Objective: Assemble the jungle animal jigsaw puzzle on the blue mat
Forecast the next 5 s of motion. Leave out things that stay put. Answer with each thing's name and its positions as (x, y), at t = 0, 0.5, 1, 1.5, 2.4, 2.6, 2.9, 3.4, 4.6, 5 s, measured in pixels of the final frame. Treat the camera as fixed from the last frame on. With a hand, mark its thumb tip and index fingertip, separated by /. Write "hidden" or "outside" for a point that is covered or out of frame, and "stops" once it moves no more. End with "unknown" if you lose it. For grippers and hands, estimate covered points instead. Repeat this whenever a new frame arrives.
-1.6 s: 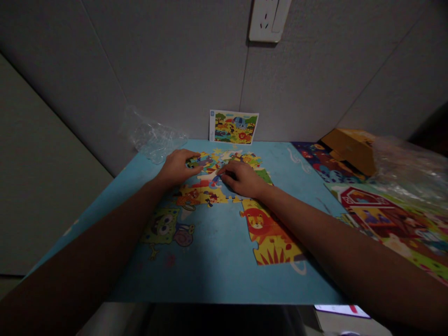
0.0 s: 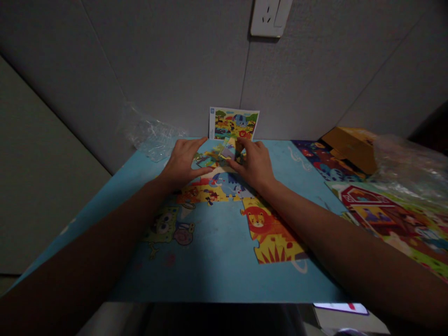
puzzle piece with grey patch: (228, 150) (237, 156) (228, 160) hidden hidden hidden hidden hidden hidden hidden
teal and green puzzle piece: (206, 161) (205, 162) (192, 157) stops
yellow puzzle piece with blue legs: hidden hidden hidden hidden hidden (164, 187) (166, 180) (160, 190) (213, 180) (219, 169)
left hand: (212, 171)/(208, 142) (211, 169)/(201, 160) (201, 166)/(189, 155) (201, 165)/(193, 158) (197, 159)/(190, 152) (180, 176)/(163, 176) (178, 192)/(159, 189) (179, 189)/(155, 184) (225, 173)/(211, 157) (221, 172)/(214, 159)
right hand: (228, 159)/(234, 141) (237, 157)/(238, 148) (226, 171)/(223, 159) (228, 170)/(224, 162) (217, 181)/(223, 168) (218, 181)/(224, 169) (226, 194)/(224, 169) (223, 188)/(223, 168) (217, 188)/(209, 165) (219, 184)/(218, 162)

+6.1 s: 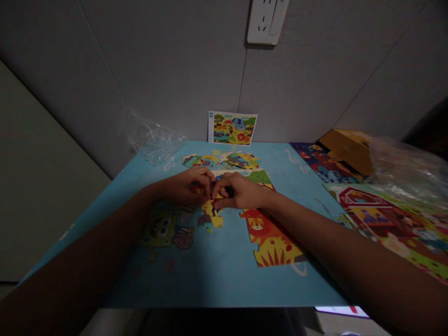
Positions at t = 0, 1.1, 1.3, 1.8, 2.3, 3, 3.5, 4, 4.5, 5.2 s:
puzzle piece with grey patch: (238, 160) (238, 160) (238, 160) (238, 160) (238, 160) (238, 160) (238, 160) (238, 160) (237, 155) (233, 142)
yellow and green puzzle piece: hidden hidden hidden hidden hidden hidden hidden hidden (195, 163) (210, 170)
left hand: (207, 201)/(206, 202) (205, 208)/(203, 206) (205, 207)/(202, 206) (204, 208)/(203, 205) (205, 207)/(202, 206) (207, 206)/(203, 204) (209, 186)/(211, 183) (210, 186)/(210, 179) (194, 165)/(194, 161) (210, 182)/(212, 159)
right hand: (213, 209)/(213, 201) (213, 214)/(213, 202) (214, 214)/(213, 203) (211, 215)/(213, 202) (213, 215)/(212, 201) (211, 215)/(212, 202) (236, 168)/(238, 158) (239, 165)/(240, 155) (238, 167)/(243, 154) (228, 186)/(228, 163)

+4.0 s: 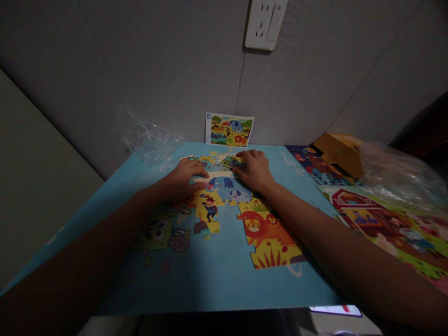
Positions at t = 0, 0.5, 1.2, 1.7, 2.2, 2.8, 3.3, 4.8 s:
puzzle piece with grey patch: (230, 162) (235, 157) (231, 145) (218, 138) (238, 116) (239, 131) hidden hidden
yellow and green puzzle piece: hidden (193, 164) (207, 172) (202, 176) (202, 169) (211, 182) (212, 184) (217, 182)
left hand: (207, 187)/(207, 181) (191, 166)/(191, 162) (207, 183)/(209, 160) (207, 188)/(210, 163) (200, 178)/(199, 156) (209, 194)/(207, 181) (208, 194)/(212, 180) (209, 188)/(212, 180)
right hand: (236, 166)/(237, 157) (235, 169)/(240, 156) (225, 187)/(225, 164) (217, 185)/(218, 163) (235, 164)/(241, 153) (228, 170)/(228, 165) (241, 169)/(245, 163) (243, 167)/(248, 160)

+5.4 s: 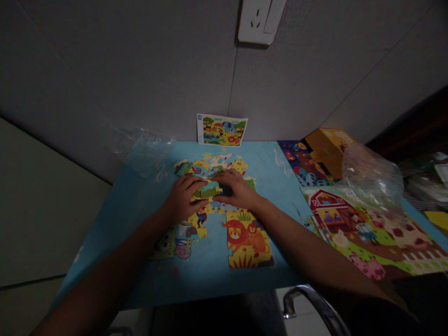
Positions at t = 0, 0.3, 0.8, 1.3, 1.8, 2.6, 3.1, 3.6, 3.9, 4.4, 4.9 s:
yellow puzzle piece with grass: (239, 166) (239, 166) (239, 166) (238, 169) (218, 187) (213, 224) stops
left hand: (207, 200)/(208, 185) (206, 199)/(208, 185) (205, 202)/(208, 185) (204, 199)/(205, 184) (205, 200)/(210, 182) (208, 214)/(208, 217) (208, 225)/(208, 217) stops
right hand: (212, 199)/(211, 181) (235, 173)/(243, 158) (240, 170)/(242, 159) (243, 167)/(239, 159) (219, 185)/(220, 182) (217, 215)/(223, 214) stops

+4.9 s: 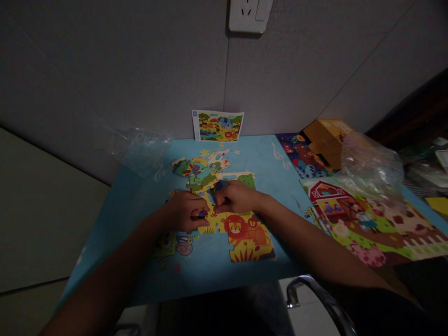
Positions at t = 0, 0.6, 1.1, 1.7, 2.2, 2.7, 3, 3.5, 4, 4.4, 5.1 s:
yellow puzzle piece with blue legs: (197, 225) (197, 225) (197, 225) (197, 225) (197, 225) (197, 225) (197, 225) (197, 225) (197, 225) (197, 225) (202, 233)
cream puzzle piece with blue cloud: hidden hidden hidden hidden hidden (223, 161) (224, 162) (217, 195) (218, 200) (221, 207) (216, 199)
left hand: (208, 223)/(206, 215) (215, 225)/(206, 216) (190, 177)/(185, 166) (201, 189)/(203, 178) (201, 191)/(203, 178) (200, 190)/(201, 178) (200, 190)/(202, 178) (200, 187)/(201, 175) (208, 199)/(212, 194) (187, 197)/(179, 196) (190, 179)/(181, 192)
right hand: (217, 212)/(222, 209) (217, 212)/(222, 210) (214, 198)/(220, 198) (221, 173)/(222, 167) (222, 171)/(218, 165) (226, 171)/(227, 155) (230, 169)/(233, 151) (218, 192)/(222, 190) (217, 190)/(233, 193) (220, 198)/(232, 201) (216, 188)/(211, 188)

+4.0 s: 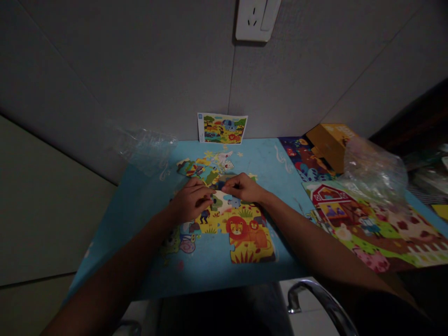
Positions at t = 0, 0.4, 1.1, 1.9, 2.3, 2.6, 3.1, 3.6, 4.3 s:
assembled puzzle section with lions and elephant: (229, 209) (229, 211) (233, 212) (230, 219) stops
yellow puzzle piece with blue legs: (199, 225) (199, 225) (205, 233) (199, 238) stops
yellow puzzle piece with grass: (217, 219) (217, 219) (222, 225) (217, 232) stops
cream puzzle piece with blue cloud: (221, 201) (224, 207) (219, 200) (205, 195) (195, 188) stops
left hand: (212, 199)/(215, 194) (191, 197)/(183, 196) (194, 180)/(186, 192) (201, 188)/(204, 182) (184, 183)/(182, 183) (189, 198)/(189, 183) (185, 195)/(191, 183) stops
right hand: (220, 191)/(236, 194) (223, 198)/(235, 202) (219, 189)/(214, 189) (213, 188)/(209, 187) (220, 182)/(216, 183) (220, 182)/(217, 185) (220, 182)/(219, 187) stops

